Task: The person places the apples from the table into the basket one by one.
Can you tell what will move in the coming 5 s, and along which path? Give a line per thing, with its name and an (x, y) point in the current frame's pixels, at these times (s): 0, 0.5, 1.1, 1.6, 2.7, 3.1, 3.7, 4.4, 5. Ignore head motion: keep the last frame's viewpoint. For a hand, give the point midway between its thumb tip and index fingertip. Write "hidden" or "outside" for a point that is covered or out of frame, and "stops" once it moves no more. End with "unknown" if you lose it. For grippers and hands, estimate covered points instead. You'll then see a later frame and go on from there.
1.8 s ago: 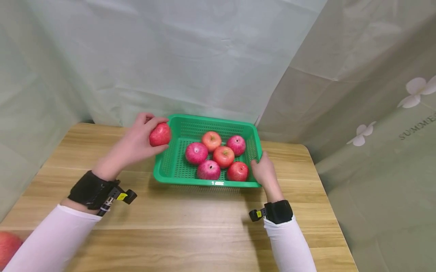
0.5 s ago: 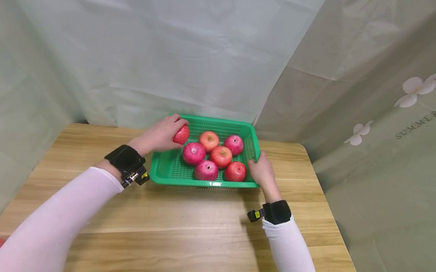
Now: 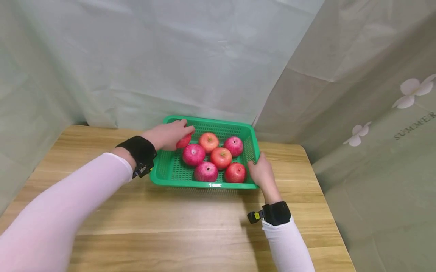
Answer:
left hand: (177, 141) (176, 141) (178, 144) (179, 144) (180, 144) (180, 144) (180, 142) (175, 138) (163, 141)

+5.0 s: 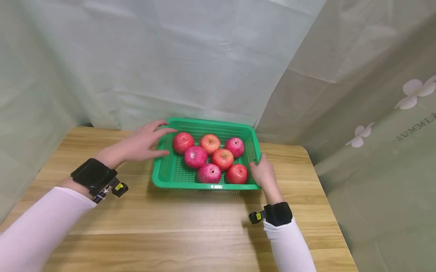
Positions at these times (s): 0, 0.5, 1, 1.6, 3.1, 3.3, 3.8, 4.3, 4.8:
red apple: hidden hidden hidden (1, 256) hidden outside (12, 244) (26, 233) (40, 222)
left hand: (164, 142) (142, 149) (116, 160) (60, 194) unknown

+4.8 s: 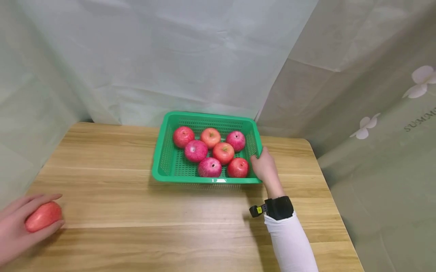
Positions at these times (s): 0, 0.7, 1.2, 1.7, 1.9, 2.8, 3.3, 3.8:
red apple: (43, 217) (103, 182) (131, 168) (151, 163) (162, 161) (182, 163) (183, 166) (184, 167)
left hand: (54, 211) (111, 184) (136, 172) (156, 169) (167, 166) (185, 170) stops

